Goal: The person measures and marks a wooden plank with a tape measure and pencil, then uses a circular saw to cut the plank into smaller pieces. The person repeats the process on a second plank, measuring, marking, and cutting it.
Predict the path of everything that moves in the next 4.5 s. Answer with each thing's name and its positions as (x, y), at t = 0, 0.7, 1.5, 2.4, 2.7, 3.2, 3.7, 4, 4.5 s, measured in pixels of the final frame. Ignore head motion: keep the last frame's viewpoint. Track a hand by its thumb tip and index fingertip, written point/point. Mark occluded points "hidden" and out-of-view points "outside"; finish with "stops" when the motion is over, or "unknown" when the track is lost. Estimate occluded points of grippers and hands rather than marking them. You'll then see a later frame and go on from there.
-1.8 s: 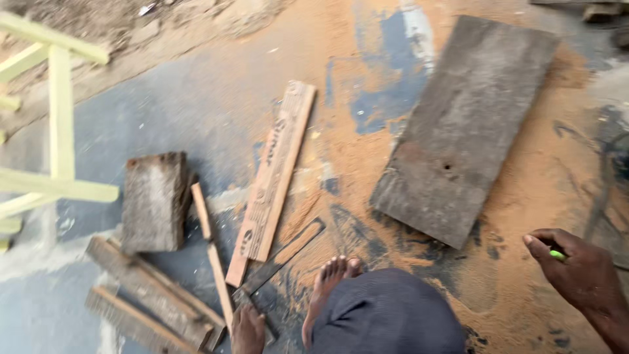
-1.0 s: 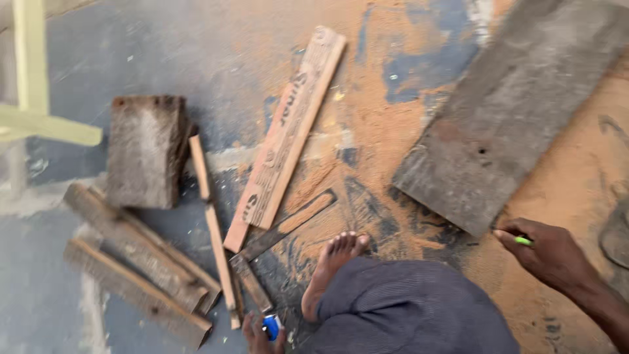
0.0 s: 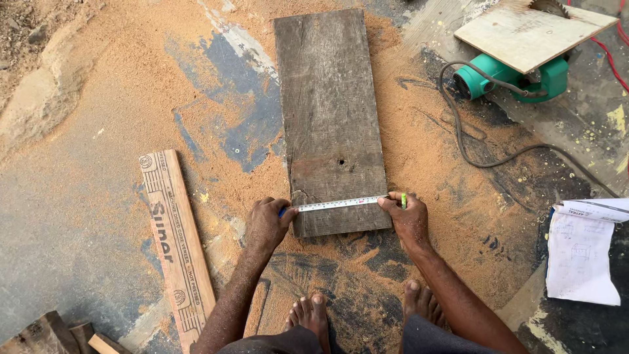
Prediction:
blue and white tape measure: (284, 210) (286, 213) (289, 213) (289, 211) (289, 211) (281, 190) (262, 52) (266, 58) (270, 58)
green pencil: (403, 201) (398, 216) (385, 218) (386, 217) (385, 218) (428, 225) (430, 176) (389, 61) (361, 49)
left hand: (296, 211)/(285, 207) (295, 210)/(289, 208) (296, 211)/(290, 208) (296, 209)/(291, 207) (296, 210)/(290, 208) (291, 190)/(285, 189) (275, 53)/(266, 53) (276, 58)/(270, 57) (276, 56)/(275, 55)
right hand: (381, 202)/(392, 195) (411, 209)/(388, 215) (362, 214)/(363, 207) (362, 215)/(363, 207) (362, 214)/(364, 206) (407, 219)/(403, 212) (407, 168)/(401, 162) (369, 58)/(365, 57) (340, 51)/(341, 49)

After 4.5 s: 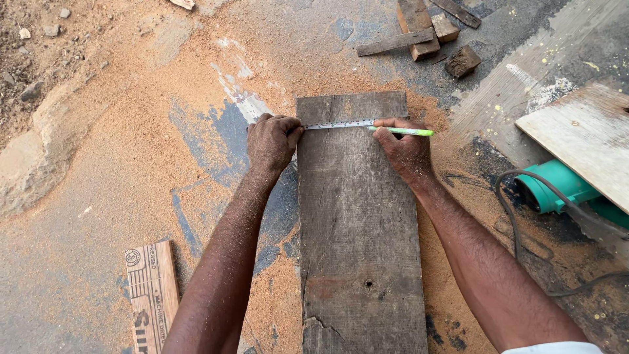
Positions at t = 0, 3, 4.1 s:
blue and white tape measure: (293, 130) hidden outside
green pencil: (401, 131) outside outside
wide weathered plank: (360, 226) (360, 226) (311, 233)
plywood strip printed Super: (153, 310) (180, 348) (160, 332)
left hand: (300, 128)/(299, 125) outside outside
right hand: (376, 130)/(376, 126) (567, 349)/(582, 335) (330, 338)/(359, 292)

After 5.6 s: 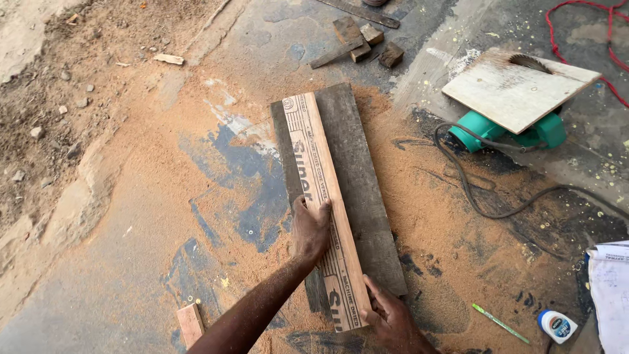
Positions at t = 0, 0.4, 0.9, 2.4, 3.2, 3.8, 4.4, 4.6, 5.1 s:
plywood strip printed Super: (325, 211) (324, 203) (320, 196) (326, 204) (326, 204) (324, 199) (339, 197) (336, 192) (333, 193)
left hand: (329, 199)/(300, 191) (340, 170)/(309, 144) (335, 168)/(307, 140) (335, 152)/(307, 130) (334, 153)/(308, 132) (325, 150)/(312, 133) (342, 205)/(332, 158) (338, 194)/(332, 152) (328, 174)/(318, 131)
right hand: (361, 305)/(366, 279) (370, 328)/(372, 309) (368, 323)/(368, 311) (369, 321)/(370, 311) (363, 314)/(365, 304) (369, 313)/(375, 314) (379, 298)/(390, 300) (384, 287)/(389, 295) (619, 168)/(564, 187)

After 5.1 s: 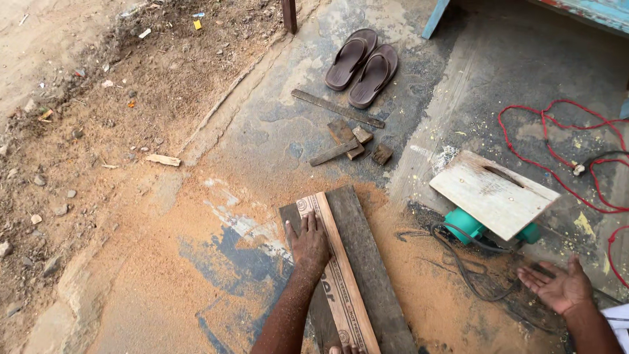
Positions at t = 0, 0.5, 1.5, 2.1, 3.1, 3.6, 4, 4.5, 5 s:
plywood strip printed Super: (337, 277) (339, 282) (333, 285) (331, 284) (334, 291) (335, 292) (337, 293) stops
green circular saw: (491, 205) (482, 208) outside outside outside outside outside (426, 343) (414, 320)
right hand: (572, 244)/(532, 256) (522, 210)/(512, 201) outside outside outside outside outside outside/(440, 348) (422, 352)/(431, 319)

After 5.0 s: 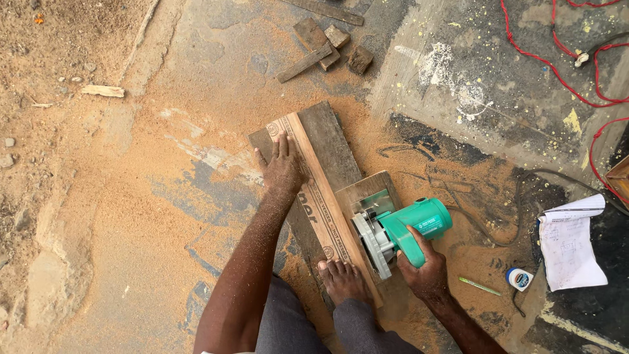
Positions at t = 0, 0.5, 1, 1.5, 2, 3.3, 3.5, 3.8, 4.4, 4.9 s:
plywood strip printed Super: (322, 209) (322, 209) (323, 209) (325, 210) (326, 210) (323, 207) (324, 208) (326, 206) (326, 202) (335, 205)
green circular saw: (393, 228) (383, 203) (370, 179) (358, 154) (344, 131) (312, 23) (377, 47) (466, 106) (496, 139) (498, 161)
long sawn wood strip: hidden hidden hidden hidden hidden (357, 195) (357, 195) (357, 195) (357, 195) (390, 198)
left hand: (311, 183)/(288, 136) (311, 185)/(288, 137) (314, 185)/(290, 137) (314, 184)/(291, 134) (314, 183)/(292, 135) (315, 181)/(291, 134) (314, 180)/(292, 132) (314, 181)/(292, 131) (347, 216)/(325, 179) (350, 205)/(327, 164)
right hand: (400, 253)/(410, 225) (390, 228)/(401, 201) (379, 200)/(390, 174) (367, 171)/(377, 146) (355, 140)/(366, 115) (329, 16)/outside (436, 40)/(437, 30) (518, 98)/(507, 93) (520, 161)/(503, 158) (408, 211)/(409, 210)

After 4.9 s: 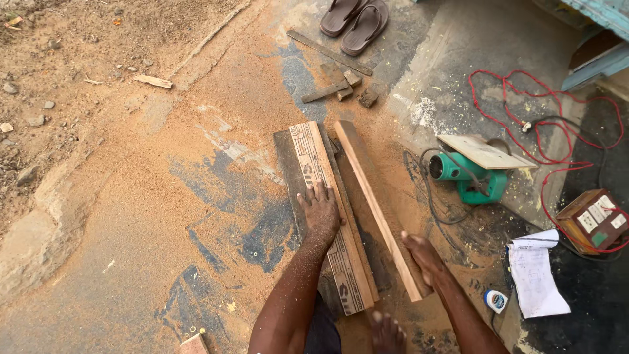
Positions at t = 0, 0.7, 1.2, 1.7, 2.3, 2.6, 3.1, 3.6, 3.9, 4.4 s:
plywood strip printed Super: (332, 218) (325, 206) hidden hidden hidden hidden hidden hidden hidden hidden
long sawn wood strip: (383, 209) (324, 235) outside outside outside outside outside outside outside outside
left hand: (344, 222)/(328, 183) (309, 222)/(286, 204) outside outside outside outside outside outside outside outside
right hand: (397, 227)/(396, 235) (359, 281)/(342, 251) outside/(273, 347) (289, 345)/(270, 315) (285, 332)/(267, 304) (277, 335)/(262, 304) (275, 342)/(255, 321) outside/(238, 338) (263, 350)/(240, 324) outside

